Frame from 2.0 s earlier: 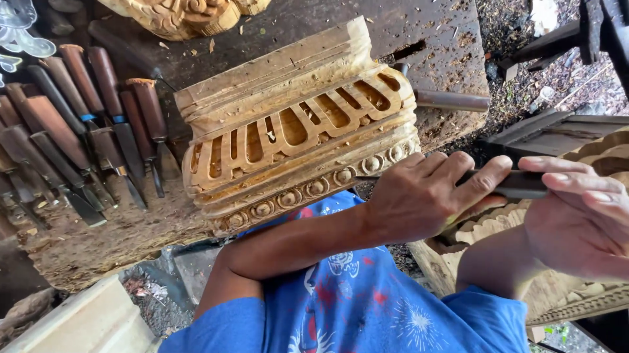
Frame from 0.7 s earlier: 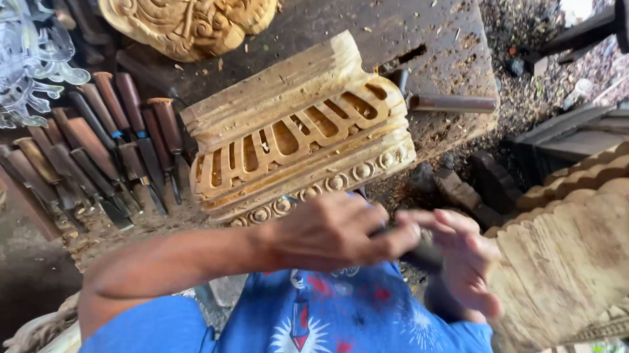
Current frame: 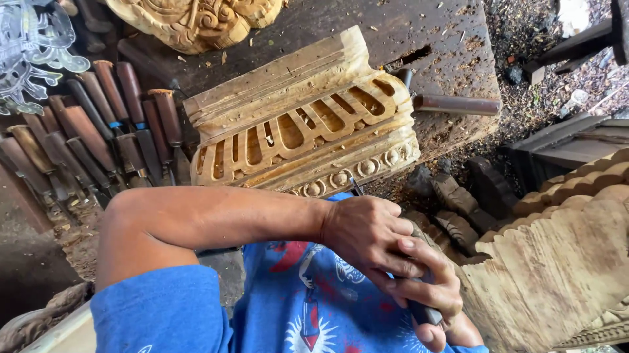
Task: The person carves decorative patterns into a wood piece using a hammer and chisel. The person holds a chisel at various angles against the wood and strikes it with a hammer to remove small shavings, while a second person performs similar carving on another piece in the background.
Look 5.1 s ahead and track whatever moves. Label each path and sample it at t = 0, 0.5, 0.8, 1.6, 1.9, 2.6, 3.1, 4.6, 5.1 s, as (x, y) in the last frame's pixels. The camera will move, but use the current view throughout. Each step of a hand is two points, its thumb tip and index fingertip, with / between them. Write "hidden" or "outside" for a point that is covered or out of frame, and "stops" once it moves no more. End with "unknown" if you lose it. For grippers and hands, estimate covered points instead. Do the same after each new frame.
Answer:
narrow chisel with long dark brown handle: (401, 265) (407, 254) (422, 224) (398, 264) (412, 231) (410, 242) (403, 248) (406, 245) (400, 249)
left hand: (398, 304)/(414, 270) (406, 279)/(422, 260) (419, 241)/(444, 233) (395, 307)/(411, 264) (415, 260)/(428, 241) (412, 284)/(418, 248) (404, 290)/(412, 248) (406, 269)/(414, 250) (410, 283)/(400, 250)
right hand: (430, 327)/(397, 286) (440, 310)/(402, 277) (468, 277)/(419, 249) (424, 318)/(395, 279) (444, 302)/(409, 272) (441, 300)/(403, 264) (434, 304)/(401, 266) (445, 306)/(403, 273) (431, 300)/(401, 273)

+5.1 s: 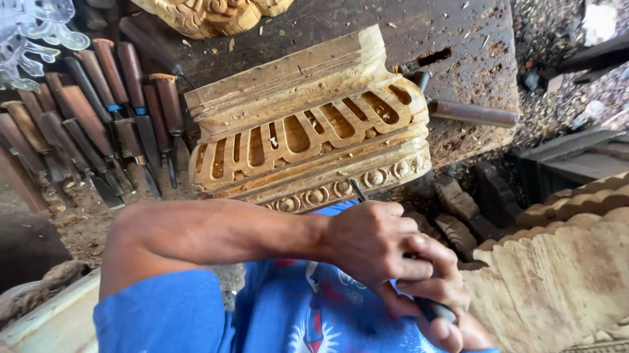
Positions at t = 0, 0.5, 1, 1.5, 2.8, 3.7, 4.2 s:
narrow chisel with long dark brown handle: (411, 265) (414, 256) (415, 258) (430, 257) (394, 273) (164, 131) (59, 140)
left hand: (419, 303)/(411, 268) (417, 302)/(415, 267) (421, 303)/(409, 262) (439, 297)/(427, 254) (410, 323)/(404, 281) (191, 132)/(141, 105) (64, 147)/(35, 140)
right hand: (439, 321)/(409, 288) (447, 325)/(408, 285) (455, 315)/(417, 277) (473, 303)/(429, 269) (422, 333)/(403, 293) (341, 230)/(346, 212) (440, 137)/(448, 121)

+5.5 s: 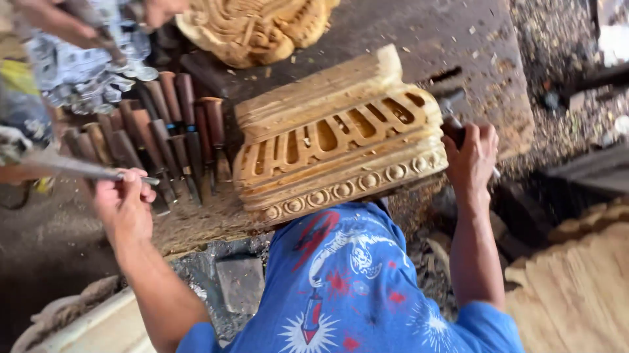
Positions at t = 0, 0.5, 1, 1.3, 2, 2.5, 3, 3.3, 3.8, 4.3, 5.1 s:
dark all-metal gouge: (84, 170) (350, 113) (393, 119) (391, 119) (395, 120) (389, 128) (389, 130) (392, 144) (348, 132) (350, 136) (355, 190)
claw hammer with brown handle: (462, 135) (520, 113) (494, 92) (469, 53) (472, 66) (493, 89) (500, 82) (515, 106) (459, 98) (417, 73) (455, 134)
left hand: (137, 173)/(133, 173) (383, 160)/(372, 144) (410, 166)/(403, 129) (406, 166)/(396, 134) (408, 174)/(405, 137) (407, 171)/(397, 139) (407, 177)/(404, 137) (408, 180)/(413, 132) (387, 162)/(368, 137) (391, 167)/(370, 145) (370, 184)/(375, 180)
right hand: (443, 140)/(463, 129) (490, 120)/(503, 119) (474, 102)/(482, 51) (446, 77)/(459, 61) (454, 81)/(456, 63) (454, 90)/(448, 62) (453, 90)/(447, 41) (463, 100)/(455, 52) (433, 93)/(399, 50) (390, 70)/(354, 42) (418, 129)/(389, 79)

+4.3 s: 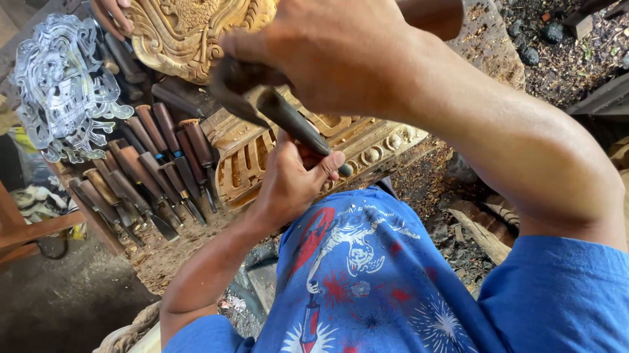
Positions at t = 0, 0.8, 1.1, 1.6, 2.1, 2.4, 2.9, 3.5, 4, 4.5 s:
dark all-metal gouge: (300, 129) (292, 189) (401, 222) (418, 159) (421, 159) (419, 157) (419, 158) (397, 155) (405, 207) (401, 197)
claw hammer with brown handle: (305, 59) (360, 112) (459, 102) (559, 151) (558, 151) (543, 155) (572, 162) (600, 160) (552, 187) (567, 229)
left hand: (339, 153)/(316, 135) (292, 182)/(302, 175) (435, 250)/(426, 204) (469, 166)/(450, 130) (471, 167)/(451, 131) (470, 166)/(451, 132) (467, 174)/(451, 132) (440, 173)/(421, 130) (445, 256)/(440, 215) (438, 243)/(434, 204)
right hand: (286, 60)/(237, 44) (337, 111)/(284, 71) (423, 115)/(434, 55) (516, 154)/(550, 123) (513, 144)/(527, 138) (492, 154)/(509, 139) (522, 154)/(538, 159) (542, 148)/(572, 128) (498, 176)/(534, 160) (513, 205)/(532, 216)

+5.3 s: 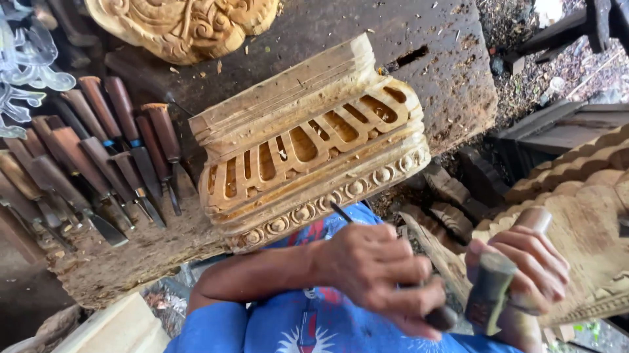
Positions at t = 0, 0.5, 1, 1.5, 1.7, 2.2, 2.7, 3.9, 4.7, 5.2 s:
dark all-metal gouge: (395, 267) (396, 243) (397, 250) (332, 234) (303, 242) hidden hidden (226, 235) (184, 154) (173, 132)
claw hammer with brown handle: (506, 270) (533, 291) (517, 288) (466, 223) (460, 208) (353, 245) (339, 230) (392, 199) (443, 117) (447, 128)
left hand: (436, 321)/(431, 277) (431, 304)/(410, 267) (428, 311)/(408, 275) (367, 234)/(336, 212) (341, 228)/(324, 214) (313, 218)/(317, 200) (317, 203)/(300, 178) (344, 186)/(322, 154) (145, 180)/(118, 181) (108, 159)/(109, 156)
right hand: (477, 230)/(489, 242) (494, 271)/(505, 277) (462, 260)/(473, 279) (452, 214)/(461, 194) (439, 207)/(440, 189) (314, 315)/(326, 271) (345, 265)/(347, 275) (369, 226)/(372, 212) (434, 134)/(447, 125) (439, 127)/(445, 116)

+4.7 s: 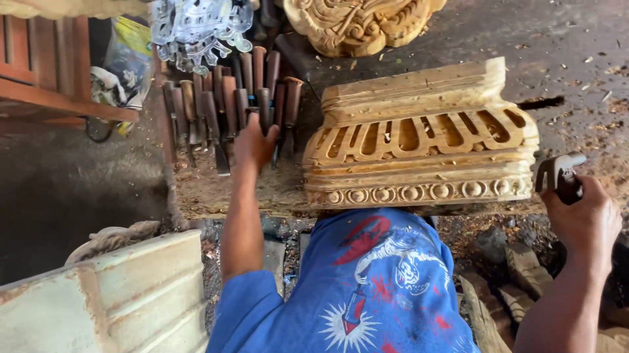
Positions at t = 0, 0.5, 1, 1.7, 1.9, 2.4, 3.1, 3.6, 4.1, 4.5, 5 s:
narrow chisel with long dark brown handle: (243, 113) (243, 113) (243, 113) (243, 113) (243, 113) (243, 113) (243, 113) (243, 113) (198, 104) (406, 148) (416, 183)
dark all-metal gouge: (321, 114) (313, 102) (313, 102) (313, 102) (313, 102) (313, 102) (313, 102) (313, 102) (313, 102) (313, 102) hidden
short chisel with black handle: (265, 116) (265, 116) (260, 117) (509, 216) (476, 171) (401, 169) (214, 92) (268, 120) (283, 129) (283, 129) hidden
left hand: (279, 127)/(261, 121) (268, 100)/(267, 100) (260, 138)/(257, 145) (452, 235)/(463, 214) (453, 219)/(469, 172) (424, 208)/(427, 204) (236, 99)/(221, 96) (274, 131)/(270, 137) (258, 127)/(256, 125) (454, 184)/(455, 179) (438, 191)/(438, 183)
right hand: (549, 197)/(570, 194) (561, 186)/(574, 177) (420, 246)/(426, 226) (489, 205)/(489, 184) (470, 178)/(467, 162) (397, 186)/(392, 127) (417, 201)/(430, 168) (421, 205)/(437, 188) (439, 213)/(461, 192) (484, 220)/(516, 180) (393, 312)/(443, 222)

